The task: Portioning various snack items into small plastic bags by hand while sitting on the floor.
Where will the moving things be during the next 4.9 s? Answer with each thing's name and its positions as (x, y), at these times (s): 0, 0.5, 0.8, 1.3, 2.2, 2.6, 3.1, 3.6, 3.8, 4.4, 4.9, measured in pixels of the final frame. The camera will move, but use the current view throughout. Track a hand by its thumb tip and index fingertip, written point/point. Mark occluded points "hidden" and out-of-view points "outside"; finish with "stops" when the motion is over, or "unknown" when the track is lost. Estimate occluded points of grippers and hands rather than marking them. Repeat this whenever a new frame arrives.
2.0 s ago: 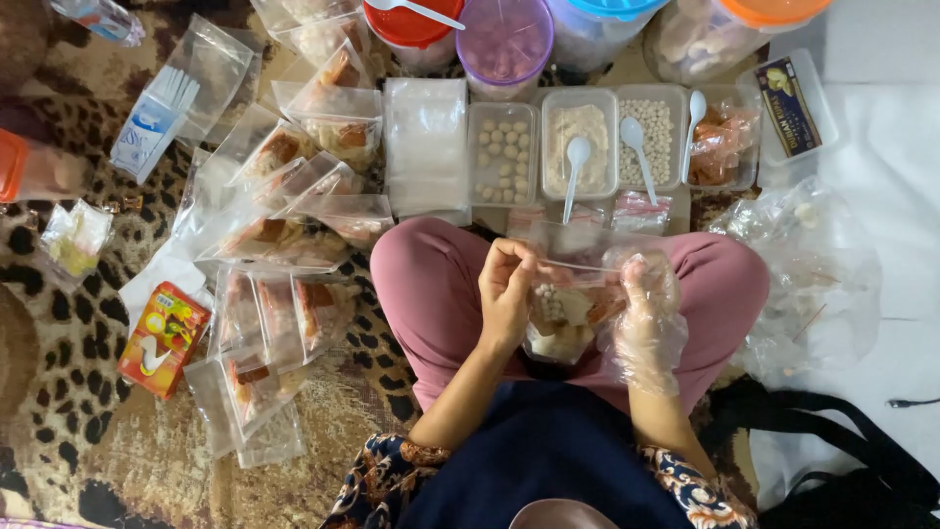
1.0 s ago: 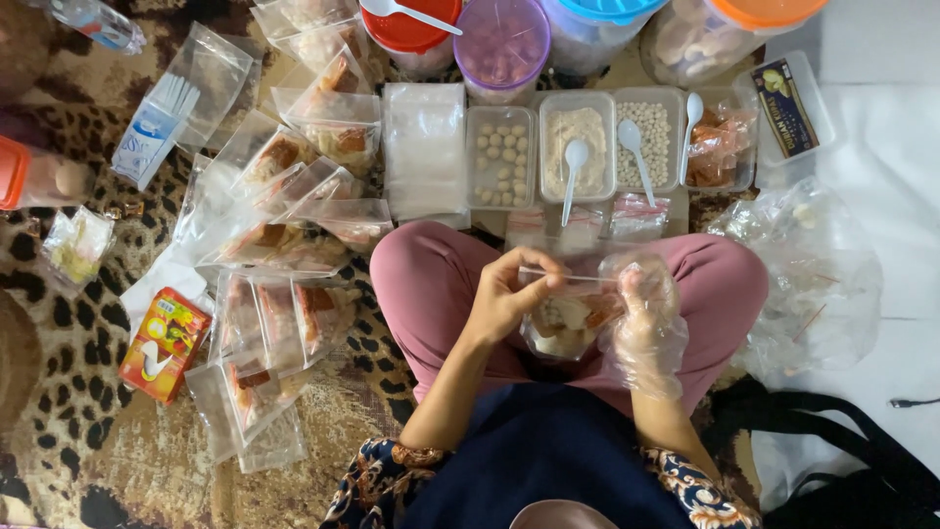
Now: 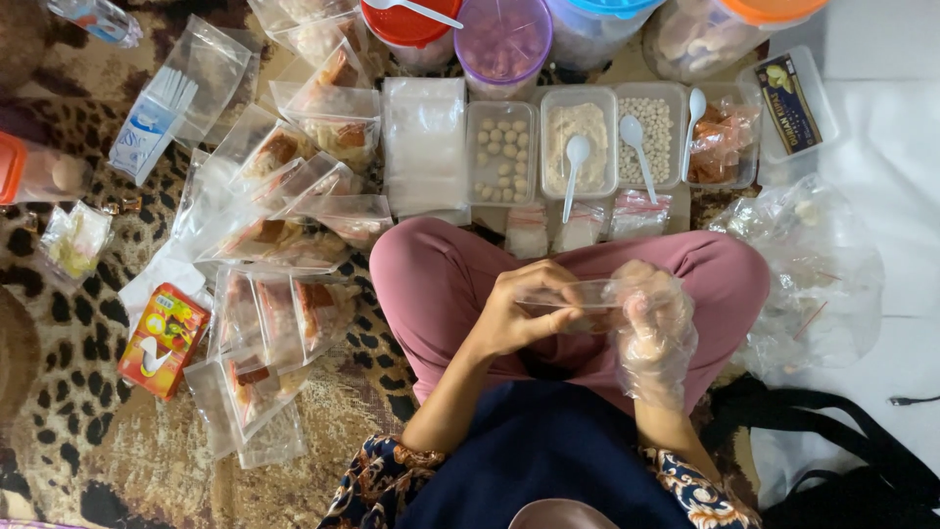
clear zip bag of mixed snacks: (576, 312) (571, 315) (572, 310) (571, 303) (564, 302) (576, 299) (599, 266) (621, 219) (610, 224) (622, 240) (518, 323)
left hand: (580, 314)/(576, 309) (581, 317)/(576, 308) (575, 307)/(560, 303) (546, 266)/(542, 275) (568, 253)/(558, 267) (547, 218)/(544, 234) (595, 316)/(582, 268) (543, 279)/(548, 226) (571, 286)/(536, 219) (522, 225)/(535, 205) (520, 234)/(561, 270)
right hand: (634, 286)/(625, 279) (638, 283)/(628, 277) (635, 284)/(627, 279) (636, 291)/(631, 273) (596, 278)/(607, 273) (624, 247)/(641, 240) (688, 199)/(686, 225) (739, 190)/(710, 197) (741, 206)/(705, 203) (691, 286)/(700, 270) (511, 394)/(514, 376)

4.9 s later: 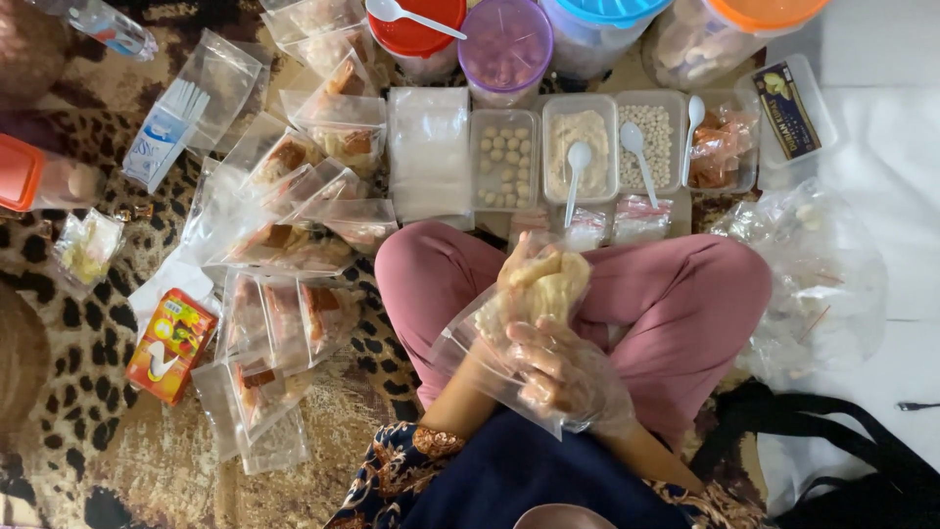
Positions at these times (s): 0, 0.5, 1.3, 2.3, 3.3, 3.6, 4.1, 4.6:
clear zip bag of mixed snacks: (521, 323) (520, 326) (628, 249) (591, 291) (613, 251) (629, 256) (623, 243) (608, 242)
left hand: (524, 236)/(563, 270) (504, 238)/(553, 245) (533, 267)/(533, 251) (494, 229)/(509, 254) (502, 228)/(527, 240) (544, 281)/(549, 236) (531, 262)/(536, 247) (514, 258)/(511, 266)
right hand: (515, 394)/(518, 376) (521, 401)/(524, 387) (701, 256)/(704, 250) (622, 345)/(630, 341) (678, 274)/(673, 262) (695, 275)/(693, 259) (660, 277)/(685, 265) (645, 288)/(656, 283)

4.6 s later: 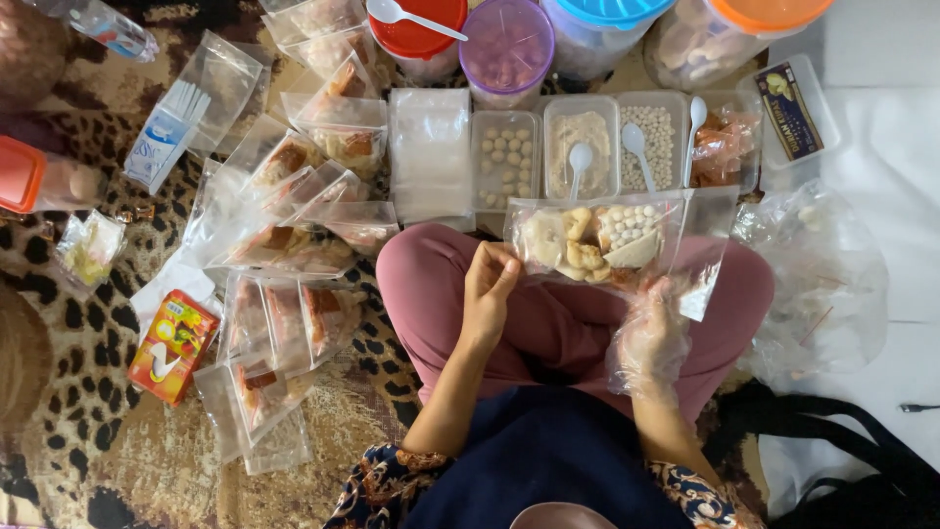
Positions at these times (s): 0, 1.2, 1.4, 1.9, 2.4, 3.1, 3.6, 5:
clear zip bag of mixed snacks: (609, 242) (571, 262) (572, 261) (587, 245) (599, 294) (485, 339) (331, 469) (305, 393)
left hand: (516, 259)/(512, 267) (464, 237)/(484, 261) (463, 236)/(483, 257) (485, 251)/(487, 248) (593, 340)/(577, 252) (517, 373)/(493, 322) (380, 451)/(352, 436) (332, 380)/(335, 394)
right hand: (647, 288)/(658, 283) (629, 314)/(612, 299) (630, 309)/(616, 292) (646, 262)/(652, 261) (664, 276)/(657, 280) (652, 203)/(636, 202) (669, 209)/(652, 191) (645, 215)/(633, 213)

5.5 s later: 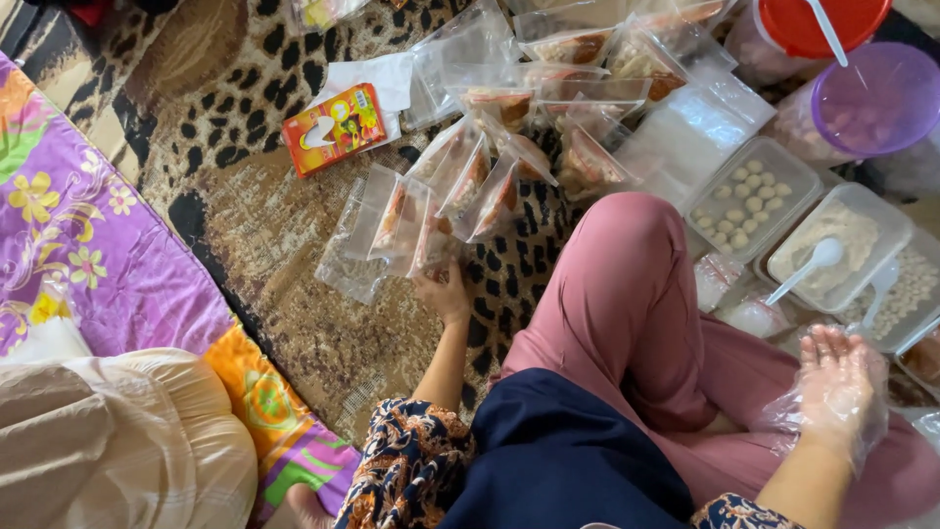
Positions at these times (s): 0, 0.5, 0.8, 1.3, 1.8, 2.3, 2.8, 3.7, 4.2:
small empty zip bag: hidden hidden hidden hidden hidden (706, 271) (793, 298) (865, 381) (874, 380)
left hand: (451, 257)/(423, 261) (450, 287)/(423, 282) (486, 325)/(480, 320) (738, 322)/(747, 321) (695, 289)/(688, 277) (697, 277)/(692, 279) (773, 325)/(768, 323) (848, 425)/(907, 337) (898, 439)/outside
right hand: (859, 352)/(844, 331) (856, 347)/(847, 337) (860, 347)/(854, 337) (875, 352)/(868, 334) (883, 354)/(875, 338) (876, 350)/(870, 337) (853, 336)/(837, 333) (898, 383)/(873, 362) (863, 394)/(884, 372)

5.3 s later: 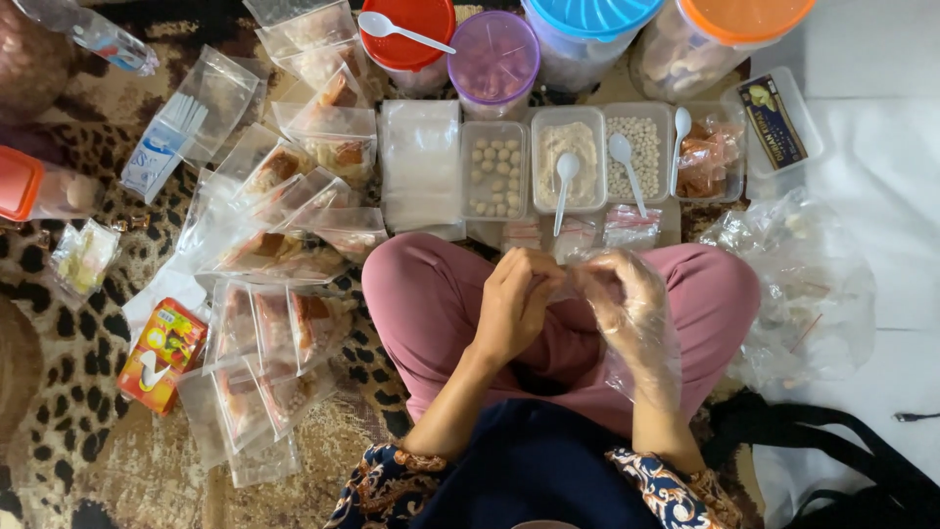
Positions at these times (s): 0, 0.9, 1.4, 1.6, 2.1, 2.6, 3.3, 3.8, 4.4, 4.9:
small empty zip bag: (568, 279) (576, 293) (580, 295) (580, 289) (583, 281) (583, 286) (583, 283) (581, 279) stops
left hand: (559, 272)/(562, 273) (566, 316)/(576, 318) (589, 314)/(576, 281) (598, 317)/(581, 266) (596, 310)/(580, 269) (578, 297)/(575, 287) (602, 316)/(581, 272) (597, 306)/(582, 265) (571, 280)/(574, 283) (567, 276)/(569, 281)
right hand: (571, 273)/(578, 274) (580, 275)/(583, 270) (592, 281)/(604, 265) (594, 292)/(611, 263) (576, 291)/(596, 261) (581, 286)/(601, 266) (592, 283)/(592, 269) (573, 278)/(586, 264) (588, 297)/(595, 269) (585, 295)/(579, 274)

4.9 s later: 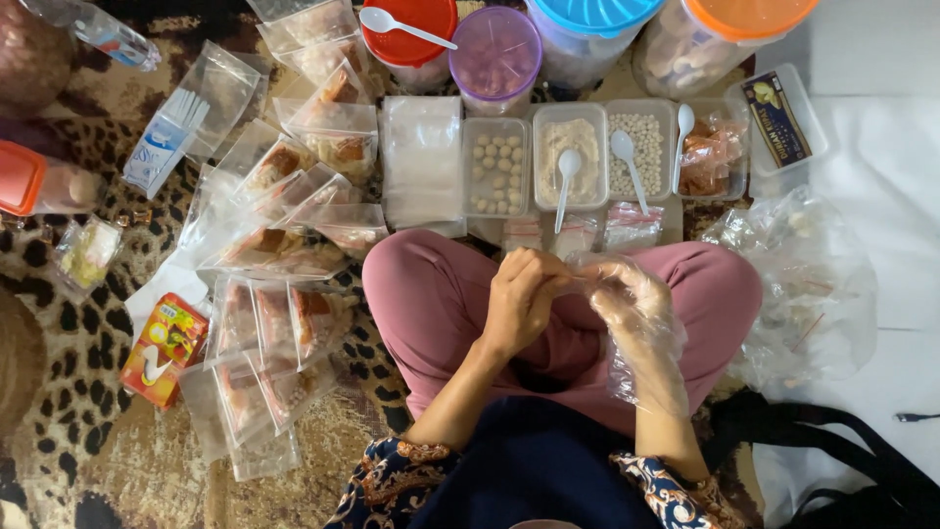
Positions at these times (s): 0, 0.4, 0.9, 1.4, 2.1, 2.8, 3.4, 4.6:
small empty zip bag: (579, 276) (576, 270) (576, 286) (581, 291) (569, 286) (476, 174) (491, 162) (498, 165)
clear rectangular container lid: (639, 150) (639, 150) (639, 150) (639, 150) (639, 150) (639, 150) (636, 143) (626, 117)
left hand: (568, 275)/(570, 280) (558, 268)/(561, 273) (580, 306)/(574, 289) (586, 319)/(575, 268) (581, 312)/(567, 263) (493, 173)/(475, 154) (504, 157)/(485, 152) (512, 161)/(495, 156)
right hand: (586, 294)/(581, 273) (612, 277)/(597, 252) (589, 276)/(595, 248) (578, 290)/(600, 255) (581, 268)/(581, 260) (595, 201)/(615, 191) (599, 193)/(605, 192) (643, 185)/(656, 178)

